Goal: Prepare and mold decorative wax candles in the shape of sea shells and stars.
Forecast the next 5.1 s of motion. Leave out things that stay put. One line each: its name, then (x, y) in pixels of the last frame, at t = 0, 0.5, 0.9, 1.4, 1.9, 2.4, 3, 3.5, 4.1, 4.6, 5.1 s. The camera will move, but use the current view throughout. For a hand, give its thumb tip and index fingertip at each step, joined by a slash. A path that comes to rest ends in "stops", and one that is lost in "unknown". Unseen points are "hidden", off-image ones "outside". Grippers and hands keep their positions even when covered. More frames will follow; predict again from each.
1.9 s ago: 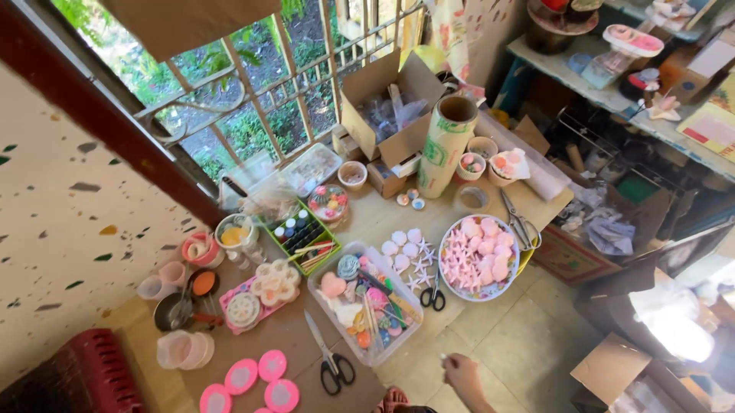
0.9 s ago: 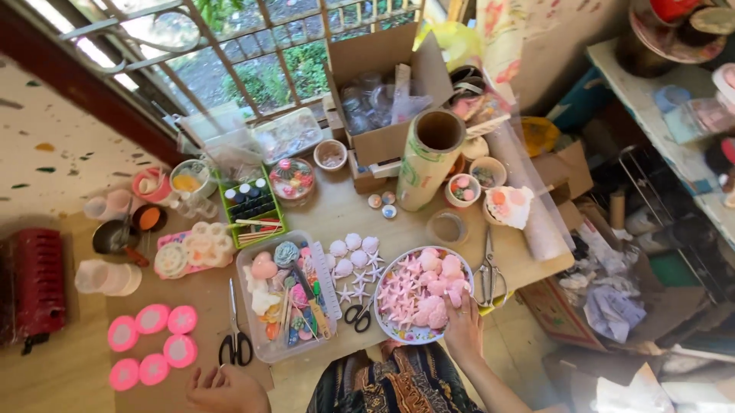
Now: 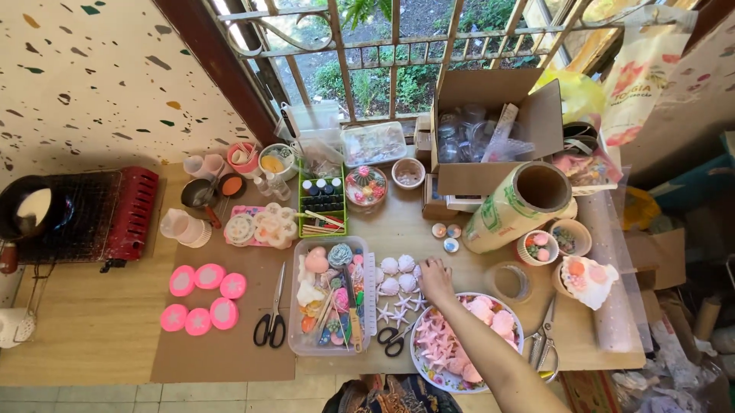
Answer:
floral plate of pink wax shells and stars: (465, 342) (465, 342) (465, 342) (465, 342) (465, 342) (465, 342) (465, 337) (439, 322) (304, 312) (440, 309) (470, 317)
white wax seashell: (418, 271) (451, 266) (464, 314) (435, 266) (426, 267) (410, 266) stops
right hand: (421, 278)/(420, 264) (451, 271)/(455, 262) (470, 316)/(470, 306) (440, 268)/(443, 262) (437, 265)/(434, 258) (487, 370)/(492, 383) (476, 370)/(469, 376) (469, 363)/(466, 370) (338, 349)/(334, 351) (471, 358)/(466, 363) (491, 369)/(486, 371)

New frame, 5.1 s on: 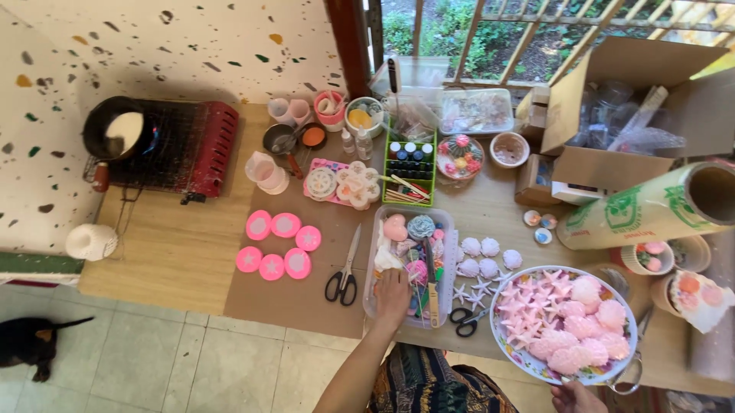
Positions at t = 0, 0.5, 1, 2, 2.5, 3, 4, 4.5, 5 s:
floral plate of pink wax shells and stars: (563, 325) (560, 328) (558, 331) (554, 344) (564, 336) (556, 335) (515, 310) (394, 288) (397, 283)
crumpled white tissue: (387, 258) (387, 258) (387, 258) (387, 258) (387, 258) (388, 253) (355, 264) (322, 298) (329, 308)
left hand: (408, 286)/(404, 277) (338, 262)/(335, 246) (341, 251)/(334, 242) (390, 251)/(388, 250) (345, 241)/(340, 242) (399, 279)/(394, 270) (346, 256)/(341, 262) (318, 298)/(317, 295) (328, 311)/(323, 305)
right hand: (567, 379)/(559, 379) (564, 379)/(557, 376) (563, 386)/(554, 385) (559, 396)/(551, 390) (567, 387)/(558, 382) (560, 386)/(552, 383) (534, 361)/(526, 363) (422, 323)/(415, 329) (420, 320)/(414, 322)

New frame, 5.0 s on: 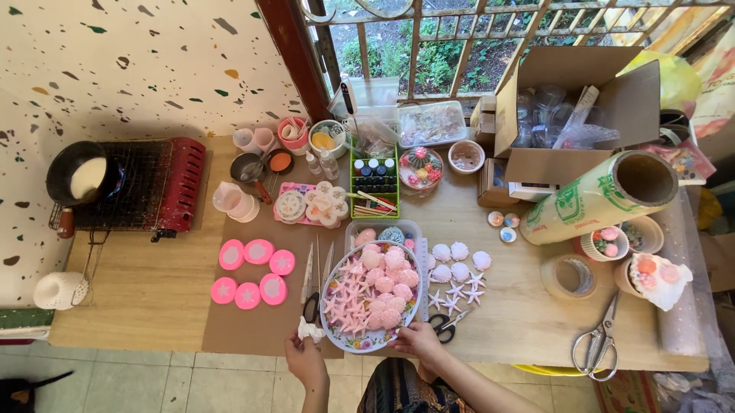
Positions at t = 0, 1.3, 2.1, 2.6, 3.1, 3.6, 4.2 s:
small black-handled scissors: (446, 326) (446, 326) (600, 361) (650, 336) stops
crumpled white tissue: (309, 332) (336, 330) (306, 329) (396, 309) (498, 363) (477, 341) (345, 314)
left hand: (306, 334)/(301, 329) (339, 329)/(341, 332) (313, 320)/(304, 321) (392, 314)/(388, 302) (492, 363)/(501, 363) (474, 342)/(480, 342) (344, 313)/(347, 306)
right hand: (400, 330)/(394, 333) (453, 330)/(453, 335) (577, 353)/(587, 363) (588, 327)/(589, 323) (509, 371)/(504, 357) (493, 350)/(486, 341) (600, 215)/(622, 193)

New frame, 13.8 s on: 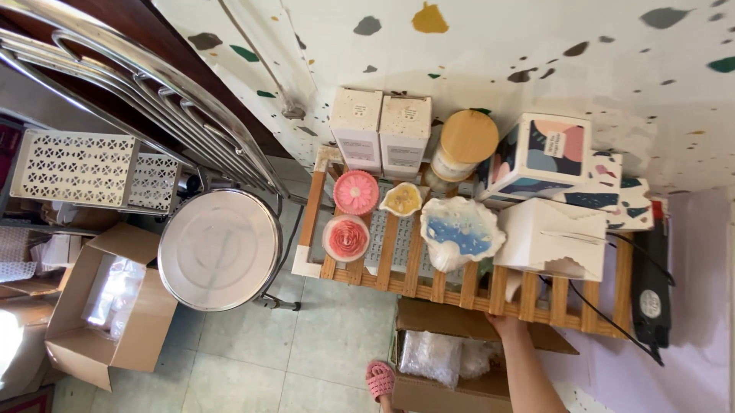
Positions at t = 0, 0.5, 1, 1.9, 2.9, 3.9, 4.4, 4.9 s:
right hand: (517, 292)/(504, 292) (480, 284)/(489, 278) outside outside outside outside outside outside

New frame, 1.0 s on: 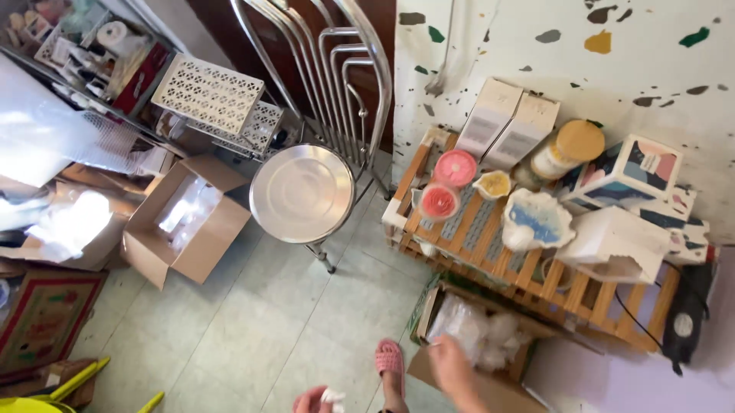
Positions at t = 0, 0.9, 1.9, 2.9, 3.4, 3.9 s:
right hand: (436, 345)/(436, 343) outside outside outside outside outside

